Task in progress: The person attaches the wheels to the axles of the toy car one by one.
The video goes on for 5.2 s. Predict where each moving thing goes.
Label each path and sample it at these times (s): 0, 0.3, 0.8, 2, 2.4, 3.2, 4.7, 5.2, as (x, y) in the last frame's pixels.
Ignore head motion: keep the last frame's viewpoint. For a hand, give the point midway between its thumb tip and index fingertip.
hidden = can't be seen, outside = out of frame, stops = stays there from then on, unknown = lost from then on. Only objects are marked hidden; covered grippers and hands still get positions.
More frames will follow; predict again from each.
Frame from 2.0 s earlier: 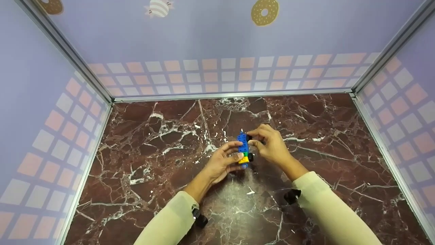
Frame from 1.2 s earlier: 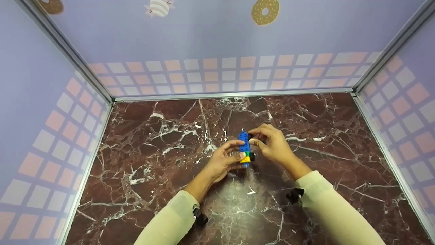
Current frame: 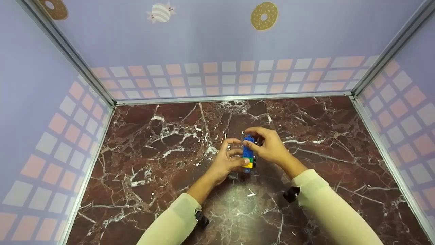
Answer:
blue toy car with yellow and green bricks: (248, 153) (249, 152) (246, 150) (240, 147) (239, 145) (240, 148) (236, 148) (236, 150)
left hand: (242, 149) (243, 151) (236, 148) (232, 135) (232, 133) (230, 134) stops
right hand: (242, 135) (242, 136) (245, 138) (245, 152) (244, 150) (241, 153) (254, 142) (266, 144)

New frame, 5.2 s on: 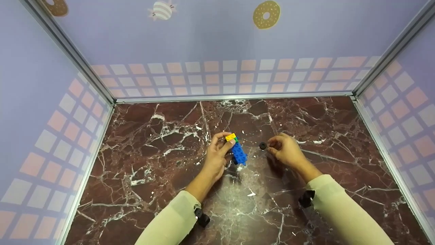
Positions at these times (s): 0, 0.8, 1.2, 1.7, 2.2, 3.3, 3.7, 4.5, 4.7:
small black toy wheel: hidden (273, 145) (273, 145) (273, 146) (275, 146) (264, 140) (259, 139) (250, 140) (248, 140)
right hand: (267, 144) (270, 142) (268, 143) (269, 143) (271, 143) (260, 137) (255, 137) (246, 138) (244, 138)

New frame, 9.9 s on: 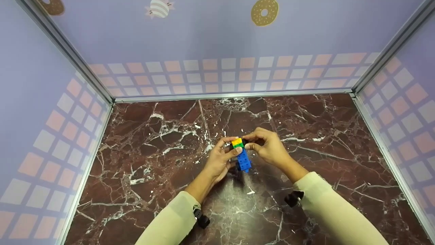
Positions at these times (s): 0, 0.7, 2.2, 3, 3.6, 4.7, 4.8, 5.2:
blue toy car with yellow and green bricks: (241, 154) (242, 154) (243, 150) (243, 149) (242, 147) stops
right hand: (241, 140) (241, 141) (244, 136) (244, 134) (244, 132) (258, 141) (258, 142) (259, 146)

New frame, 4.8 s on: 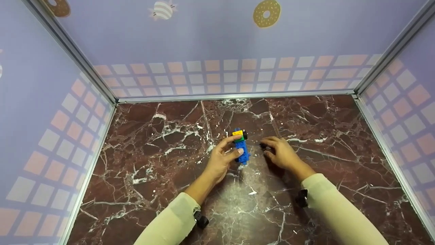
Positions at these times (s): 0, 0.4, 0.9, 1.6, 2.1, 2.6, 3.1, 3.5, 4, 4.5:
small black toy wheel: (264, 145) (264, 148) (265, 149) (265, 149) (262, 147) (258, 147) (251, 151) stops
right hand: (259, 143) (261, 147) (263, 149) (262, 147) (259, 144) (254, 146) (249, 149) stops

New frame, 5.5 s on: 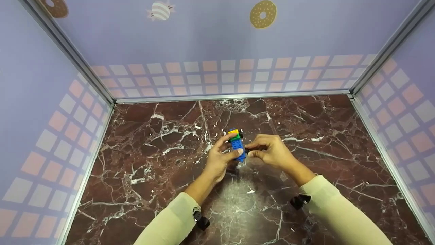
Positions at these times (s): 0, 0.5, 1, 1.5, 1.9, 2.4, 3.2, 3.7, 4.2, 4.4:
small black toy wheel: (241, 134) (241, 132) (242, 133) (243, 134) (242, 133) (242, 133) (244, 133) (245, 136) (248, 139) (249, 140)
small black toy wheel: (247, 150) (246, 150) (247, 150) (247, 151) (247, 151) (247, 150) (247, 149) (248, 155) (249, 158) (250, 161)
right hand: (245, 149) (243, 149) (244, 149) (244, 150) (244, 150) (244, 150) (242, 146) (243, 139) stops

